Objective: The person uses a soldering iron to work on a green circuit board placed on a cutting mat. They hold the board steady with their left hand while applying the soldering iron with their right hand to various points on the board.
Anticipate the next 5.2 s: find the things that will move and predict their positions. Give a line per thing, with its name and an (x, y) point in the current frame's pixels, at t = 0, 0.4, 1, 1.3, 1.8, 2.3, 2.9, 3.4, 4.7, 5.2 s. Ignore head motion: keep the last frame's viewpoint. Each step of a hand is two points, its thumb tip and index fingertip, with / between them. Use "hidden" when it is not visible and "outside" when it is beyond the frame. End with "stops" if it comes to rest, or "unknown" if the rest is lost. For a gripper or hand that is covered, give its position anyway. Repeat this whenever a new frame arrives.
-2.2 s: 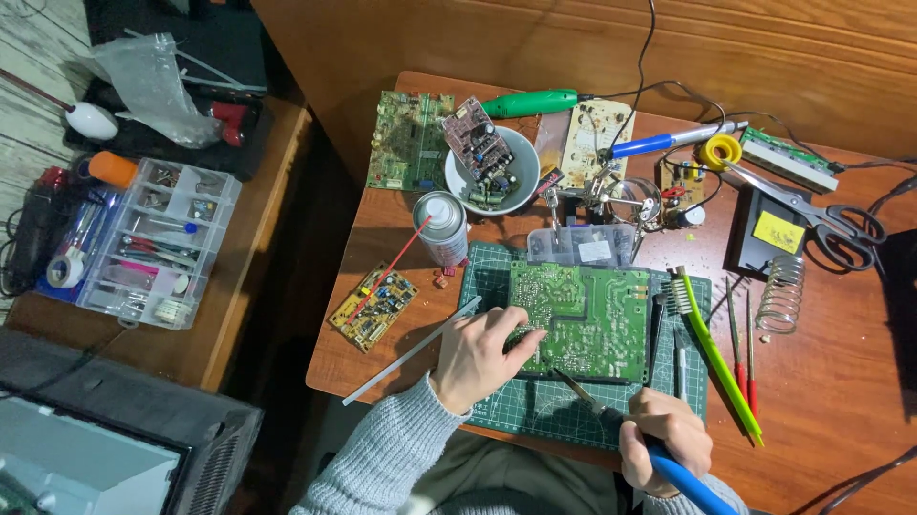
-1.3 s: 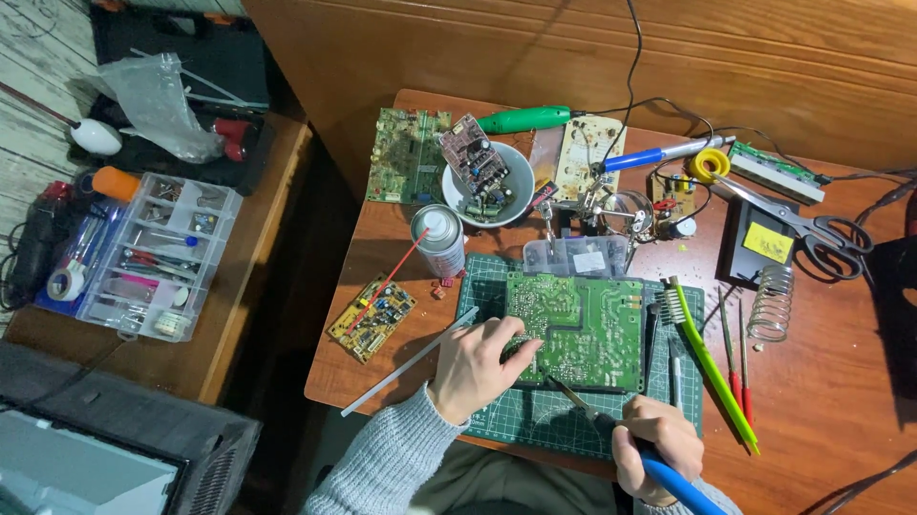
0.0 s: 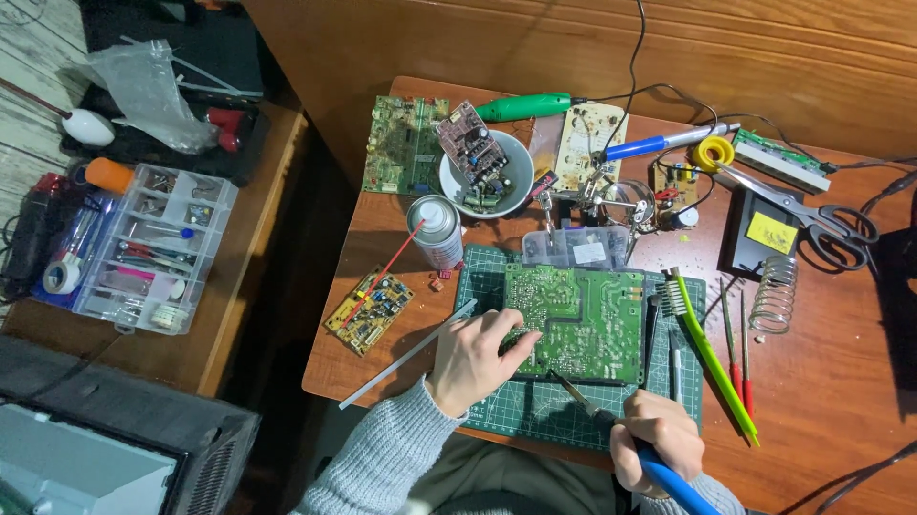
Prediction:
blue-handled soldering iron: (635, 445) (651, 447) (666, 462) (669, 460) (644, 448) (641, 448) (658, 451) (653, 458) (651, 454) (645, 451)
left hand: (537, 332)/(515, 332) (537, 332)/(517, 332) (538, 333)/(518, 331) (537, 331)/(519, 330) (537, 333)/(516, 331) (538, 333)/(516, 330) (538, 333)/(516, 329) (543, 340)/(521, 312) (536, 334)/(517, 322) (537, 335)/(516, 324)
right hand: (619, 423)/(624, 442) (637, 432)/(645, 451) (645, 442)/(653, 462) (650, 441)/(658, 461) (630, 431)/(637, 448) (627, 432)/(632, 447) (647, 433)/(647, 444) (640, 441)/(643, 452) (636, 436)/(639, 446) (628, 430)/(634, 446)

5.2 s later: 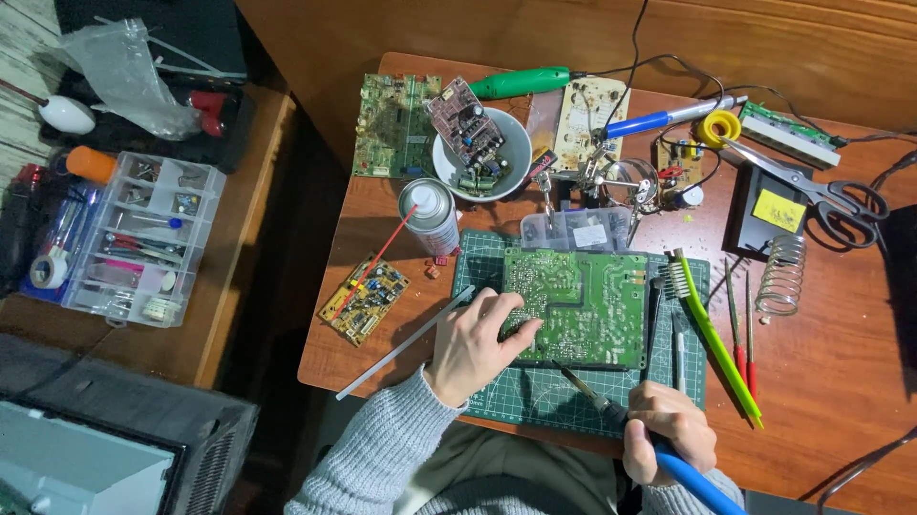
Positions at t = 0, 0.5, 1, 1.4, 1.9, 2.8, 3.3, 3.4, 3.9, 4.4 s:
blue-handled soldering iron: (649, 439) (630, 434) (628, 434) (626, 432) (629, 434) stops
right hand: (632, 418)/(637, 433) (613, 414)/(618, 425) (610, 415)/(616, 429) (607, 415)/(610, 425) (613, 415)/(618, 428) (609, 417)/(612, 427) (611, 419)/(616, 427) (610, 417)/(611, 426) (615, 422)/(626, 437) (614, 420)/(621, 434)

